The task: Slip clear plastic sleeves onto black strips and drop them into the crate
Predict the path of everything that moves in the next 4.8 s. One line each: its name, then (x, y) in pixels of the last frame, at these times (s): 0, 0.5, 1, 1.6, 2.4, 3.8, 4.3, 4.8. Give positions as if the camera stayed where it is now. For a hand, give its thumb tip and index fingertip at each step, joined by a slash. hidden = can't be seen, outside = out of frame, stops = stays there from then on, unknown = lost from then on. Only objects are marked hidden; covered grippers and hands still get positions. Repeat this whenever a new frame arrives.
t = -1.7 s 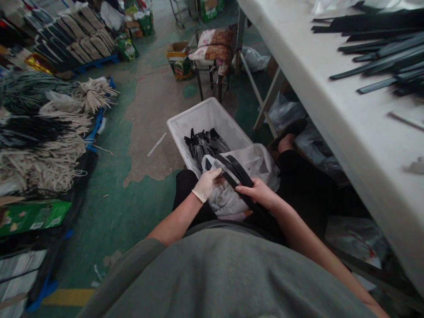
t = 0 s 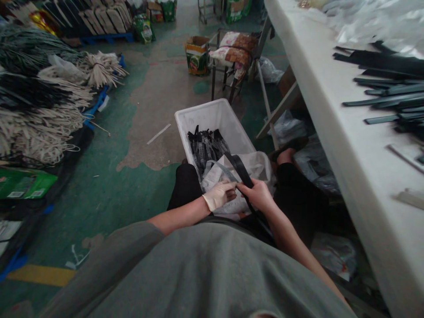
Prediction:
bunch of black strips: (245, 176) (243, 173) (247, 174) (247, 165) (321, 192) (298, 164) (283, 166) (286, 172)
black strip: (241, 189) (243, 196) (245, 198) (240, 182) (240, 191) (225, 180) (215, 155) hidden
clear plastic sleeve: (220, 165) (225, 172) (230, 174) (228, 172) (237, 189) (206, 173) (215, 157) hidden
left hand: (237, 180)/(230, 181) (234, 178)/(228, 177) (237, 181)/(232, 181) (238, 180)/(238, 178) unknown
right hand: (238, 184)/(241, 188) (236, 184)/(238, 186) (240, 182)/(241, 186) (238, 182)/(235, 179) (289, 212)/(287, 213) (277, 168)/(269, 164) (269, 168)/(264, 166) (272, 171)/(268, 171)

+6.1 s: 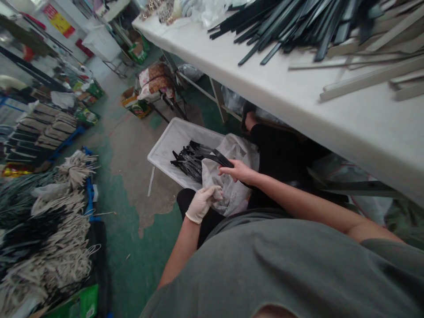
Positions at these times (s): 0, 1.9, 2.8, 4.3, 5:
bunch of black strips: (223, 161) (232, 173) (226, 164) (223, 171) (217, 164)
black strip: hidden (230, 185) (221, 174) (225, 185) (217, 181)
clear plastic sleeve: (217, 193) hidden (228, 196) (205, 183) (186, 181)
right hand: (218, 171)/(219, 170) (233, 187)/(235, 185) (223, 178)/(223, 178) (225, 184)/(228, 186) (218, 177)/(217, 173)

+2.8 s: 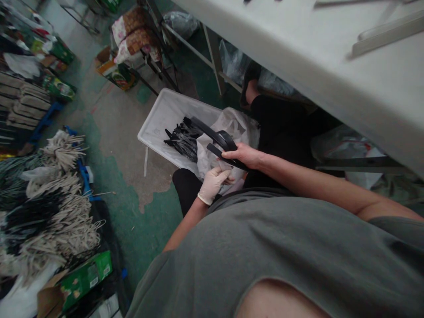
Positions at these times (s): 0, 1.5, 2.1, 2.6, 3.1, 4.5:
bunch of black strips: (224, 142) (221, 150) (214, 142) (207, 145) (216, 146) (216, 153)
black strip: (219, 154) (223, 164) (214, 161) (211, 158) (212, 162) (205, 158)
clear plastic sleeve: (225, 176) (201, 164) (180, 161) (180, 158) (188, 163) (208, 167)
left hand: (234, 170)/(233, 170) (209, 157)/(207, 162) (200, 156)/(203, 159) (199, 155)/(203, 156) (195, 156)/(198, 157) (213, 160)/(216, 158)
right hand: (220, 158)/(221, 157) (223, 163)/(225, 166) (215, 157)/(214, 153) (212, 157)/(212, 154) (219, 160)/(217, 158) (222, 161)/(216, 163)

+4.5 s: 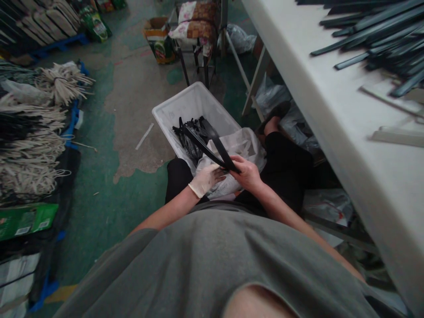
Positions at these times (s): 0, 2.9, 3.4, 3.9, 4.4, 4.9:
bunch of black strips: (227, 160) (277, 139) (266, 141) (258, 143) (234, 153) (244, 141)
right hand: (229, 169)/(222, 168) (260, 143)/(258, 144) (252, 145)/(251, 145) (244, 149)/(245, 152) (225, 163)/(227, 158) (232, 153)/(233, 148)

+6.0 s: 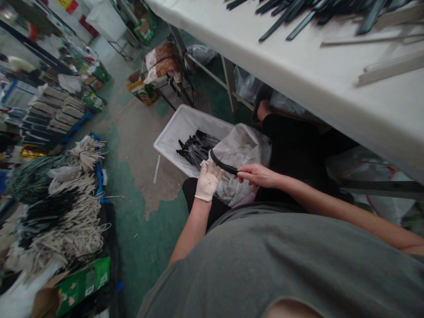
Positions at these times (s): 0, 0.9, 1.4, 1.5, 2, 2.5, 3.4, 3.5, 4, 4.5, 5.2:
bunch of black strips: (227, 167) (224, 174) (220, 161) (220, 161) (224, 158) (222, 160) (222, 162) (226, 159) (229, 158) (229, 159) (225, 170)
black strip: hidden hidden (218, 169) (218, 170) (221, 167) (219, 171) (220, 169) (222, 159) (220, 160) (224, 161) (223, 169)
clear plastic sleeve: (211, 163) (204, 166) (202, 167) (202, 167) (202, 168) (203, 168) (204, 169) (206, 170) (230, 190) (205, 165) (209, 164)
left hand: (203, 161)/(210, 161) (210, 163)/(214, 165) (200, 164)/(207, 162) (201, 163)/(208, 162) (202, 165)/(209, 162) (205, 165)/(211, 162) (207, 167)/(212, 165) (209, 168)/(215, 167) (238, 185)/(242, 189) (209, 160)/(212, 165) (214, 160)/(217, 163)
right hand: (236, 175)/(235, 180) (217, 175)/(221, 179) (227, 173)/(229, 178) (226, 173)/(228, 178) (229, 171)/(229, 174) (227, 173)/(229, 175) (229, 171)/(231, 176) (230, 164)/(231, 170) (226, 170)/(228, 170) (235, 165)/(236, 176) (228, 172)/(232, 182)

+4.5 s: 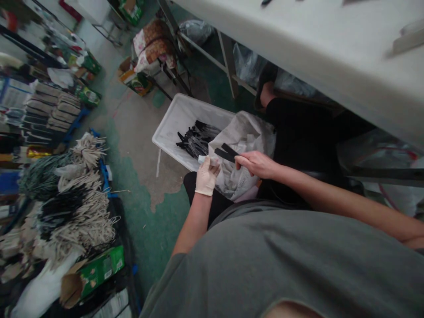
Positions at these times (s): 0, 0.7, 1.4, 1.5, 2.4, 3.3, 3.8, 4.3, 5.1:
bunch of black strips: (229, 153) (226, 164) (225, 164) (226, 162) (213, 159) (221, 155) (213, 149) (253, 139) (250, 123)
black strip: (224, 155) (224, 163) (221, 166) (223, 166) (221, 166) (233, 168) (231, 169) (241, 199) (255, 166)
clear plastic sleeve: (205, 160) (208, 159) (193, 159) (196, 159) (203, 163) (214, 169) (215, 168) (229, 199) (252, 173)
left hand: (208, 155)/(212, 160) (213, 154)/(217, 158) (207, 157)/(211, 159) (212, 158)/(215, 160) (208, 160)/(213, 160) (222, 161)/(226, 164) (218, 164)/(228, 166) (186, 152)/(189, 147) (247, 172)/(253, 174)
right hand: (237, 159)/(238, 171) (229, 167)/(234, 176) (231, 169)/(238, 176) (231, 167)/(238, 174) (228, 170)/(236, 173) (232, 162)/(237, 170) (229, 167)/(226, 168) (282, 151)/(282, 166) (257, 129)/(261, 136)

